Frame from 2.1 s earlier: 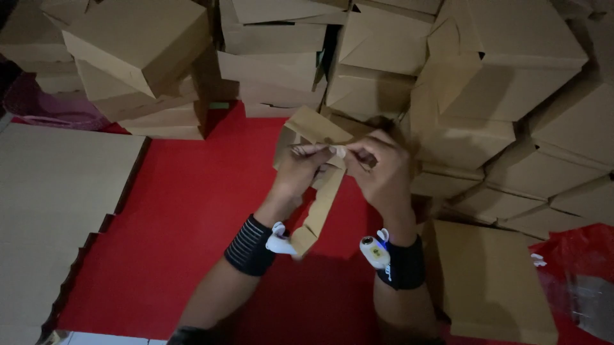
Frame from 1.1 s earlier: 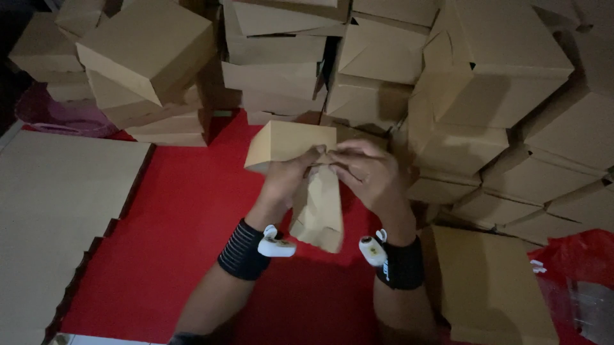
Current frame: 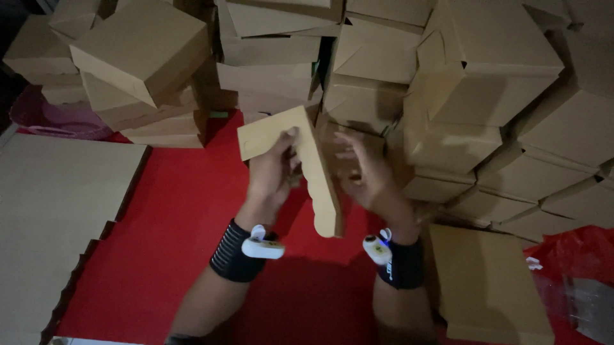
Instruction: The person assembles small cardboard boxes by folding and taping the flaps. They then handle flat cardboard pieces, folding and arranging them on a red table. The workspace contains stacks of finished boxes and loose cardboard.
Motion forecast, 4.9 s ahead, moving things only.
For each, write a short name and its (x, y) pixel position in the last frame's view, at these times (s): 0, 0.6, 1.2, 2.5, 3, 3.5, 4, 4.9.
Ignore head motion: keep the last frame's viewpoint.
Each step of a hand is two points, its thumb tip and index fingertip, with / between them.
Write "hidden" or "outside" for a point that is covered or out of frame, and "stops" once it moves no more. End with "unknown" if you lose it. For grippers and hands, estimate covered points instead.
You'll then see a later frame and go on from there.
small brown cardboard box with scalloped lid: (293, 153) (284, 160) (277, 152) (275, 122) (271, 146) (268, 153) (285, 136) (264, 157)
left hand: (294, 133)/(291, 136) (274, 136)/(271, 129) (270, 195)/(259, 176) (293, 133)/(298, 142) (282, 123)/(294, 147) (278, 140)/(274, 142) (271, 110)/(283, 117) (293, 149)/(295, 169)
right hand: (338, 171)/(338, 130) (322, 172)/(317, 159) (312, 198)/(319, 181) (307, 184)/(317, 160) (324, 164)/(322, 155) (327, 150)/(328, 149) (341, 147)/(343, 149) (303, 180)/(315, 151)

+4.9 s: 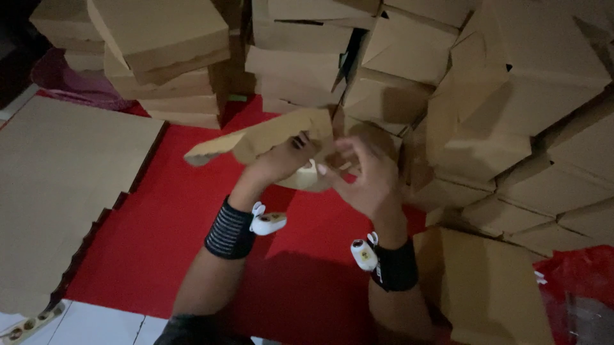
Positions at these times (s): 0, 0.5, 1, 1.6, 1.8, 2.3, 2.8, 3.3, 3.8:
small brown cardboard box with scalloped lid: (288, 146) (297, 146) (294, 144) (292, 147) (276, 141) (304, 126) (293, 126) (291, 136) (299, 129)
left hand: (318, 140)/(317, 160) (332, 142)/(314, 133) (331, 181)/(325, 183) (304, 179)/(293, 178) (308, 156)/(295, 153) (317, 142)/(314, 150) (327, 152)/(318, 158) (320, 148)/(314, 150) (325, 145)/(319, 146)
right hand: (325, 173)/(339, 144) (330, 162)/(341, 157) (333, 166)/(334, 153) (325, 163)/(335, 138) (321, 154)/(331, 142) (343, 150)/(349, 150) (332, 161)/(332, 161) (324, 165)/(320, 162) (330, 154)/(327, 154)

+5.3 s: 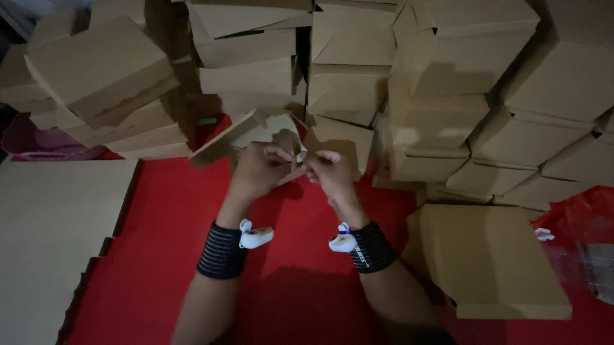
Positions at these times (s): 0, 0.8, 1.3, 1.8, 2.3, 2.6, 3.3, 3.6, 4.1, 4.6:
small brown cardboard box with scalloped lid: (259, 147) (262, 150) (258, 154) (256, 155) (254, 158) (254, 162) (262, 165) (259, 171) (262, 172) (267, 173)
left hand: (293, 166)/(295, 160) (299, 164)/(299, 160) (291, 167)/(292, 160) (294, 166)/(292, 159) (295, 167)/(293, 163) (295, 172)/(295, 168) (287, 182)/(282, 180) (300, 175)/(295, 171) (302, 172)/(292, 172) (302, 195)/(293, 177)
right hand: (305, 159)/(306, 158) (306, 157)/(305, 159) (301, 160)/(303, 163) (298, 160)/(302, 162) (304, 162)/(306, 161) (300, 169)/(302, 165) (302, 175)/(302, 175) (301, 178)/(300, 178) (293, 184)/(301, 175) (293, 184)/(307, 173)

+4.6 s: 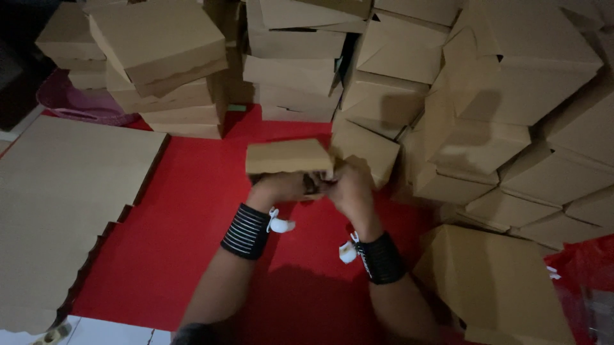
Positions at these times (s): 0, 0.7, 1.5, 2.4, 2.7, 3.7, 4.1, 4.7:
small brown cardboard box with scalloped lid: (290, 166) (281, 168) (263, 164) (280, 158) (284, 151) (310, 157) (300, 159) (299, 155)
left hand: (323, 192)/(314, 174) (309, 152)/(308, 148) (281, 122)/(285, 141) (287, 130)/(286, 143) (301, 127)/(300, 122) (332, 156)/(317, 149) (316, 153)/(329, 158) (308, 163)/(311, 151)
right hand: (313, 180)/(328, 172) (313, 192)/(315, 176) (324, 165)/(313, 157) (338, 149)/(334, 144) (345, 146)/(346, 139) (355, 139)/(356, 142) (350, 141)/(355, 142) (342, 141)/(351, 139)

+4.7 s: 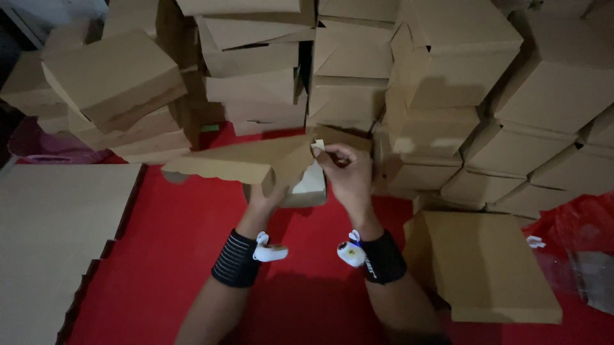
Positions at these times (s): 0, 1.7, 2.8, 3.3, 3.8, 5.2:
small brown cardboard box with scalloped lid: (276, 170) (278, 138) (281, 137) (281, 136) (275, 135) (295, 112)
left hand: (289, 176)/(291, 164) (321, 160)/(301, 126) (312, 136)/(305, 127) (317, 127)/(307, 117) (280, 144)/(290, 136) (304, 101)/(297, 94)
right hand: (312, 151)/(322, 148) (325, 126)/(330, 117) (327, 122)/(329, 116) (327, 120)/(330, 118) (321, 117)/(324, 109) (338, 118)/(347, 89)

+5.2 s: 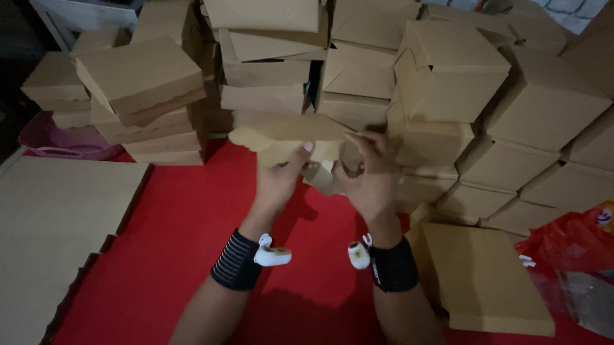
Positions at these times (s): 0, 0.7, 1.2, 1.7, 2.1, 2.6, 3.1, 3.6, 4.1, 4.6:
small brown cardboard box with scalloped lid: (302, 151) (312, 203) (314, 200) (319, 205) (318, 201) (319, 200) (319, 199) (321, 201) (314, 202) (325, 195)
left hand: (312, 143)/(305, 136) (319, 158)/(321, 174) (312, 145)/(318, 148) (330, 164)/(331, 158) (327, 164)/(325, 157) (327, 166)/(327, 159) (329, 166)/(329, 158) (324, 162)/(324, 156) (327, 161)/(328, 152) (323, 173)/(336, 157)
right hand: (340, 158)/(350, 134) (318, 169)/(327, 143) (333, 160)/(341, 160) (336, 160)/(340, 161) (336, 160)/(340, 161) (338, 157)/(339, 160) (338, 157)/(339, 161) (334, 157)/(336, 158) (330, 160)/(332, 157) (327, 162)/(337, 160)

